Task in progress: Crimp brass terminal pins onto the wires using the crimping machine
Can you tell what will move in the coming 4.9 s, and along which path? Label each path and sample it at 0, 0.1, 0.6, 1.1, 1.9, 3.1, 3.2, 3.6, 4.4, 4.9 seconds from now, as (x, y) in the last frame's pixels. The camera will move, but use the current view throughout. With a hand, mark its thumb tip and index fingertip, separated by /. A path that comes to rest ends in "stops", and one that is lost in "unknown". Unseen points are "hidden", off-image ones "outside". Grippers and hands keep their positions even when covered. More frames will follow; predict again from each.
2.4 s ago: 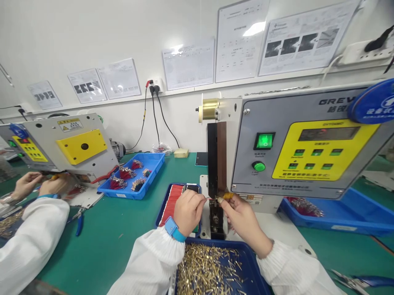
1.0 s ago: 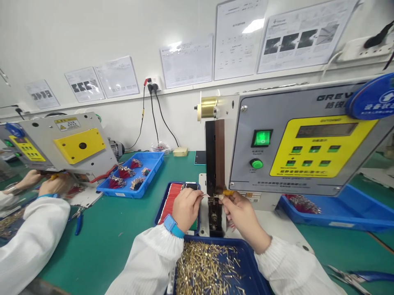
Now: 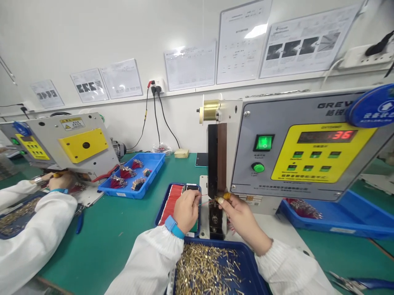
red, green and black wire assembly with brass pins: (212, 201) (212, 201) (212, 203) (213, 202) (213, 202) (214, 201) (217, 203) (239, 216) (228, 233) (223, 226)
left hand: (198, 196)/(201, 197) (198, 196)/(202, 198) (200, 197)/(204, 198) (201, 198)/(206, 198) (199, 200)/(207, 200) (195, 194)/(199, 196) (195, 194)/(199, 196) (198, 196)/(201, 197) (196, 197)/(199, 199) (220, 223)/(225, 227)
right hand: (219, 197)/(221, 206) (220, 198)/(222, 206) (221, 197)/(223, 205) (218, 198)/(221, 206) (219, 199)/(221, 204) (222, 198)/(225, 205) (227, 201)/(230, 208) (249, 210)/(242, 206) (235, 219)/(235, 225) (231, 224)/(229, 232)

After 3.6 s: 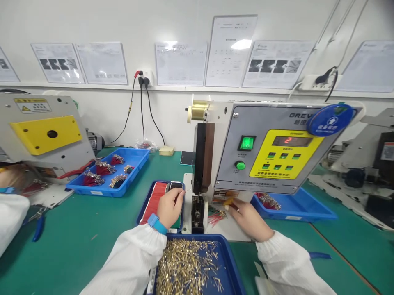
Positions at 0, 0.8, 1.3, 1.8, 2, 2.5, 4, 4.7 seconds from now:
red, green and black wire assembly with brass pins: (219, 210) (209, 226) (206, 220) (205, 221) (205, 216) (219, 211) hidden hidden
left hand: (183, 192)/(186, 194) (181, 194)/(184, 196) (203, 217)/(207, 220) (202, 214)/(205, 216) (201, 214)/(205, 216) (198, 211)/(200, 215) (202, 214)/(205, 217) (203, 217)/(208, 218)
right hand: (228, 204)/(222, 201) (217, 213)/(216, 218) (213, 217)/(210, 225) (208, 219)/(206, 224) (212, 214)/(210, 218) (229, 203)/(226, 205) (207, 220)/(206, 219) (206, 225)/(211, 229)

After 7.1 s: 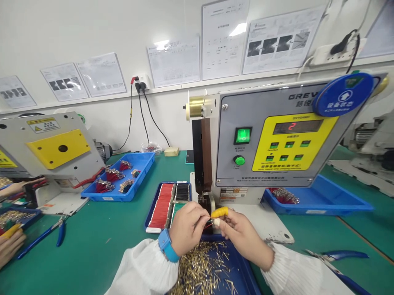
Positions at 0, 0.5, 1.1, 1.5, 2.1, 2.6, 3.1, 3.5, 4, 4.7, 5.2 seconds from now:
red, green and black wire assembly with brass pins: (210, 221) (210, 220) (209, 221) (210, 220) (210, 220) (209, 219) (211, 211) stops
left hand: (206, 215)/(210, 218) (205, 213)/(209, 217) (205, 213)/(208, 217) (205, 213)/(209, 217) (205, 213)/(208, 217) (197, 208)/(201, 212) (201, 209)/(206, 210) (203, 211)/(207, 213) stops
right hand: (215, 218)/(214, 220) (215, 217)/(214, 220) (215, 218)/(214, 220) (215, 218)/(214, 220) (215, 218)/(215, 221) (219, 212)/(220, 221) (222, 210)/(223, 221) stops

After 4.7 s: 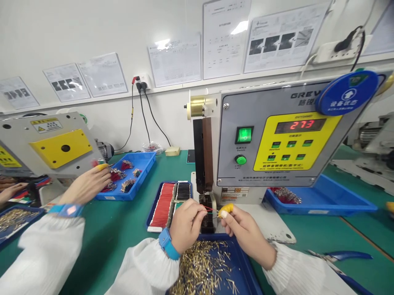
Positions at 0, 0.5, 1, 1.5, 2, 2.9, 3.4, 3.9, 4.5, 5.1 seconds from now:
red, green and black wire assembly with brass pins: (212, 211) (212, 211) (212, 211) (212, 211) (212, 212) (212, 211) (212, 211) (212, 210) (212, 209) (225, 209)
right hand: (222, 210)/(223, 221) (222, 210)/(223, 221) (222, 210)/(223, 221) (222, 210)/(223, 221) (222, 210)/(223, 221) (222, 210)/(223, 221) (222, 210)/(223, 221) (222, 211)/(224, 221) (223, 208)/(224, 218) (234, 203)/(233, 204)

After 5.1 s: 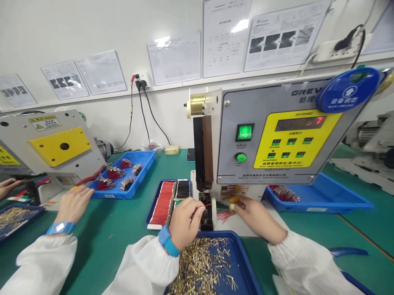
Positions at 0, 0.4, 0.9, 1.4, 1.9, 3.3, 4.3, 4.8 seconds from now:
small component with brass pins: hidden hidden hidden hidden hidden (211, 206) (205, 193) (206, 192)
left hand: (202, 207)/(205, 211) (203, 208)/(206, 212) (203, 208)/(206, 212) (203, 208)/(206, 213) (197, 199)/(201, 201) (178, 201)/(183, 205) (179, 192)/(182, 196) (189, 191)/(193, 194)
right hand: (234, 202)/(233, 203) (218, 222)/(223, 232) (218, 251)/(225, 254) (216, 237)/(218, 243) (214, 230)/(216, 237) (212, 205)/(210, 202) (208, 193)/(211, 199) (209, 192)/(211, 199)

